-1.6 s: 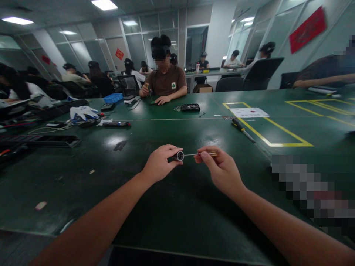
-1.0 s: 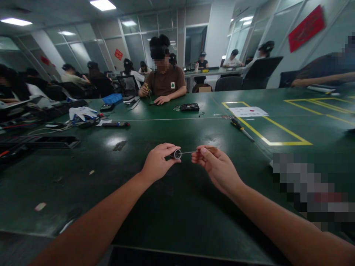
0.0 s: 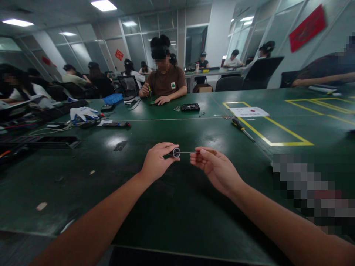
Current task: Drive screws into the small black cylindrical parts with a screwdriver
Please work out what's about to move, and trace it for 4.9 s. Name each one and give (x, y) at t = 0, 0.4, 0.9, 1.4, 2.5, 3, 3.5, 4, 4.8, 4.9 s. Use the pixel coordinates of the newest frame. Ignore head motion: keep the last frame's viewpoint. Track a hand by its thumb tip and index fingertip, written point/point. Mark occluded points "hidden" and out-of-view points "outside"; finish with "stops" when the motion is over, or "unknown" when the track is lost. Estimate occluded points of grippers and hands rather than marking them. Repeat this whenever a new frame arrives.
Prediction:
small black cylinder with silver rim: (175, 153) (176, 154) (176, 154) (176, 154) (179, 160) (178, 157) (175, 154) (175, 153) (174, 151) (174, 150)
small amber-handled screwdriver: (198, 152) (200, 152) (199, 153) (199, 153) (201, 155) (200, 157) (198, 160) (196, 158) (201, 152) (200, 151)
left hand: (178, 157)/(180, 146) (179, 157)/(181, 147) (179, 158)/(181, 147) (178, 157)/(181, 147) (181, 164)/(185, 154) (181, 163)/(184, 153) (178, 159)/(181, 149) (178, 158)/(180, 147) (179, 157)/(178, 144) (180, 157)/(178, 143)
right hand: (200, 149)/(197, 149) (204, 147)/(201, 148) (200, 151)/(196, 150) (205, 148)/(201, 149) (198, 153)/(194, 154) (196, 156)/(193, 155) (193, 162)/(189, 157) (193, 160)/(190, 157) (202, 151)/(203, 151) (201, 151)/(202, 152)

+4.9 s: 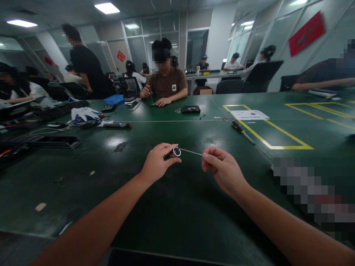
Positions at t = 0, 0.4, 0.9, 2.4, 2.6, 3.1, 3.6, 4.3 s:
left hand: (181, 160)/(179, 146) (181, 160)/(182, 147) (180, 161)/(182, 150) (181, 162)/(179, 153) stops
right hand: (202, 154)/(203, 155) (202, 153)/(199, 152) (198, 160)/(194, 156) (198, 159)/(195, 155) (195, 162)/(192, 158) (195, 162)/(191, 158) (196, 160)/(193, 158) (202, 156)/(198, 154)

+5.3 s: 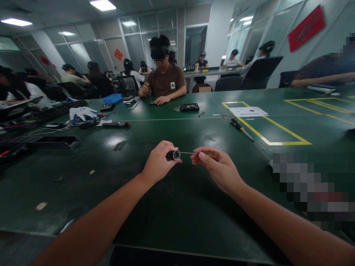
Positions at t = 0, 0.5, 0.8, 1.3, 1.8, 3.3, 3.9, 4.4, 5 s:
small amber-handled screwdriver: (198, 154) (198, 155) (198, 159) (199, 155) (197, 159) (196, 162) (197, 158) (200, 153) (196, 156)
right hand: (198, 154)/(195, 152) (198, 155)/(194, 152) (194, 161)/(189, 159) (196, 156)/(192, 155) (194, 159)/(191, 158) (193, 163)/(188, 163) (194, 159)/(191, 155) (202, 147)/(200, 150) (194, 158)/(191, 153)

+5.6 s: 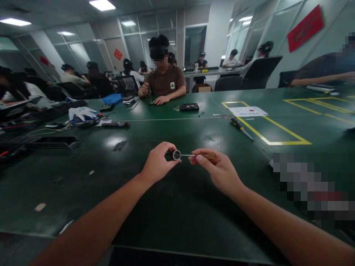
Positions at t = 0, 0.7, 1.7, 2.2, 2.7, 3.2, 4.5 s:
small black cylinder with silver rim: (175, 154) (172, 153) (169, 149) (174, 153) stops
left hand: (179, 159)/(176, 152) (177, 157)/(173, 150) (174, 153)/(173, 144) (174, 155)/(177, 151) (174, 158)/(179, 155) (174, 157)/(178, 156) (172, 156)/(177, 153)
right hand: (196, 157)/(193, 153) (191, 162)/(186, 157) (199, 150)/(197, 148) (195, 156)/(193, 153) (191, 164)/(187, 159) (197, 153)/(192, 151) (191, 162)/(188, 157)

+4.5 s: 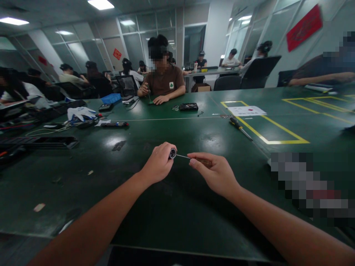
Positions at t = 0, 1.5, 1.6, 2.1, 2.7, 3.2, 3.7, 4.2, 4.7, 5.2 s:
small amber-handled screwdriver: (194, 159) (196, 157) (196, 157) (197, 158) (196, 160) (198, 159) (193, 162) (188, 167) (193, 159) (194, 160)
right hand: (189, 160)/(186, 156) (193, 158)/(189, 156) (192, 158)/(189, 156) (194, 158)/(191, 159) (192, 160)/(191, 160) (194, 160)/(192, 161) (189, 166)/(183, 166) (185, 171)/(178, 168) (188, 161)/(184, 157) (189, 161)/(184, 159)

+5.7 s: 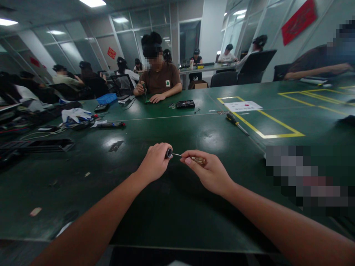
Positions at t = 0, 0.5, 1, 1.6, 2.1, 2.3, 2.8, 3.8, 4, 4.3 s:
small amber-handled screwdriver: (190, 157) (189, 158) (190, 157) (190, 156) (188, 158) (186, 160) (183, 162) (190, 158) stops
right hand: (185, 159)/(180, 158) (185, 159)/(180, 158) (186, 159)/(182, 159) (187, 156)/(183, 154) (186, 158)/(179, 154) (184, 162)/(175, 157) (181, 165)/(173, 162) (188, 161)/(184, 161) stops

